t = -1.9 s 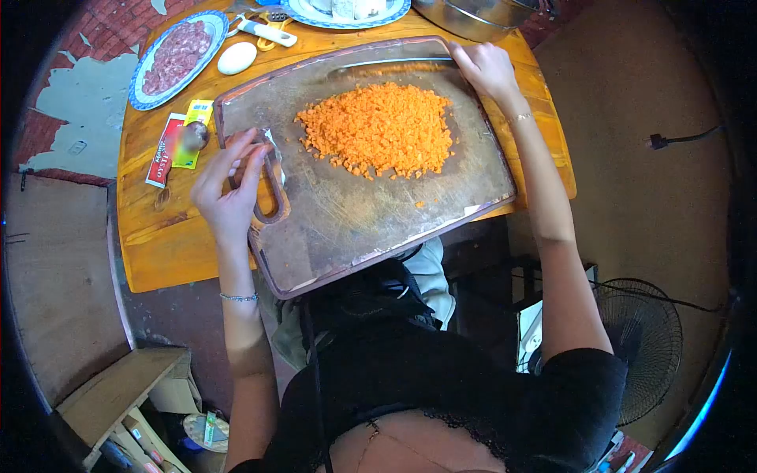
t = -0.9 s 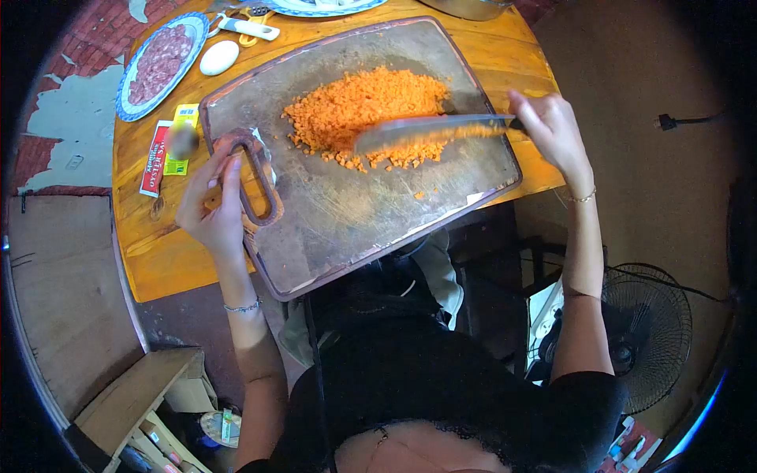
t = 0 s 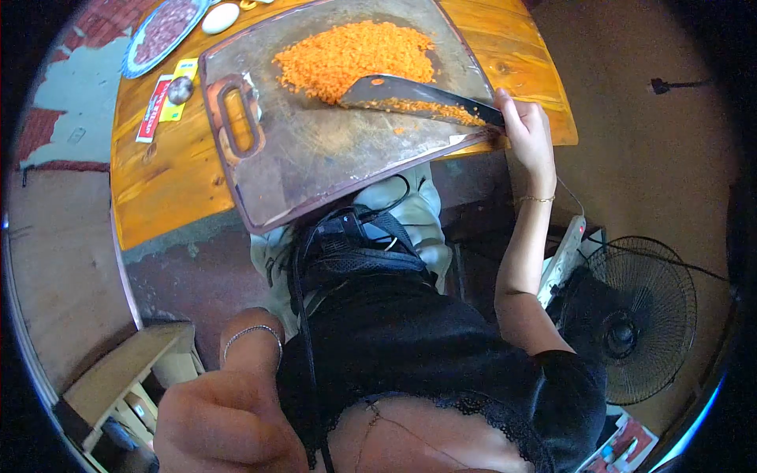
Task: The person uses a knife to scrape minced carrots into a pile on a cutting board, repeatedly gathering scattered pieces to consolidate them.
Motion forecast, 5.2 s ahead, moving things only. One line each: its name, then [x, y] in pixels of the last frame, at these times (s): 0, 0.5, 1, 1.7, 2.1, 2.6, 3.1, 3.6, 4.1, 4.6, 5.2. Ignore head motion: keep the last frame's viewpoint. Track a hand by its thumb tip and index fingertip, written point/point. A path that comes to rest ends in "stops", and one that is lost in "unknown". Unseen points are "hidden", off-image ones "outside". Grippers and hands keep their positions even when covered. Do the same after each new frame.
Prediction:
kitchen knife with black handle: [428, 99] [409, 110] [397, 35] [471, 63] [419, 53] [426, 48] [436, 43] [438, 55] [455, 47] [445, 44] [377, 118]
left hand: outside [316, 451]/[310, 451] [270, 121]/[274, 100] [281, 79]/[278, 60] [275, 74]/[276, 51] [331, 7]/outside [294, 4]/outside [298, 5]/outside [286, 0]/outside outside outside
right hand: [495, 89]/[506, 126] [477, 91]/[493, 126] [462, 48]/[463, 81] [466, 121]/[467, 124] [418, 112]/[434, 110] [424, 93]/[433, 118] [444, 69]/[436, 108] [449, 84]/[437, 116] [473, 73]/[457, 105] [450, 84]/[447, 113] [442, 122]/[454, 133]

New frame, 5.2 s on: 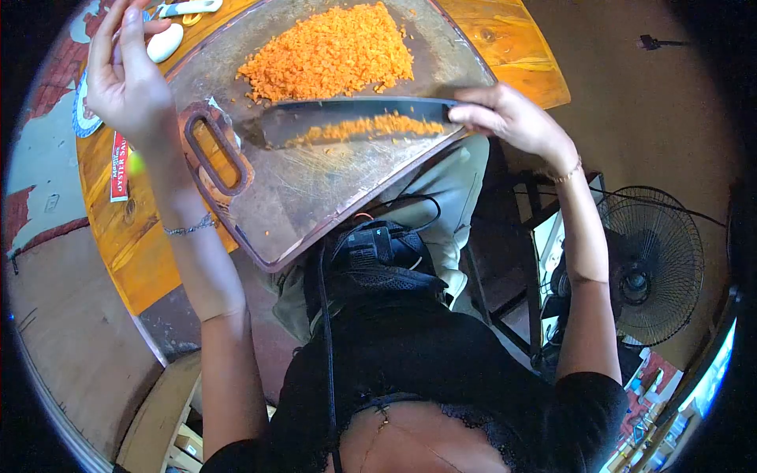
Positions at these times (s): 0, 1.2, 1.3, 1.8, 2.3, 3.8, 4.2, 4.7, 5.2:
kitchen knife with black handle: [373, 119] [311, 61] [276, 91] [292, 78] outside outside outside [337, 5] [354, 70]
pile of minced carrots: [330, 54] [330, 54] [330, 54] [345, 45] [333, 55] [333, 55] [333, 55] [333, 55] [328, 37]
right hand: [450, 116]/[457, 120] [384, 125]/[394, 142] [336, 154]/[334, 165] [352, 139]/[351, 158] outside outside outside [424, 9]/[448, 16] [419, 67]/[446, 55]

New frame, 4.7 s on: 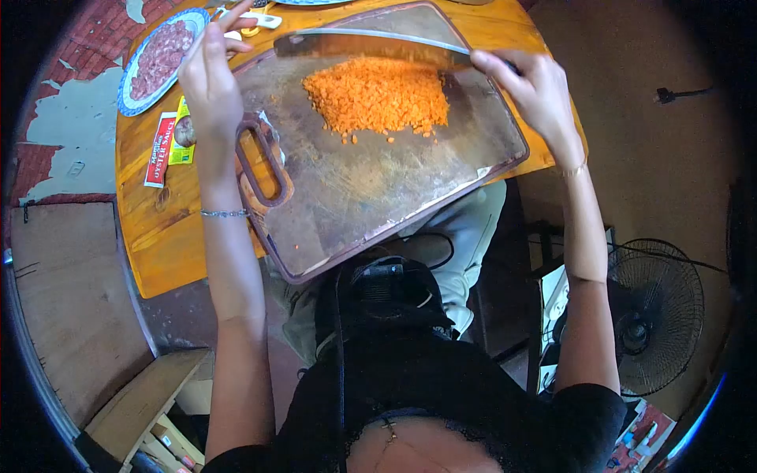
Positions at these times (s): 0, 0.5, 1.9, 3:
kitchen knife with black handle: [390, 48] [397, 110] [446, 76] [451, 67]
pile of minced carrots: [378, 96] [377, 76] [390, 85] [394, 88]
left hand: [211, 26]/[249, 6] [202, 25]/[245, 3] [246, 17]/[261, 4] [218, 17]/outside
right hand: [466, 65]/[485, 71] [455, 116]/[479, 106] [460, 140]/[471, 153] [490, 137]/[485, 152]

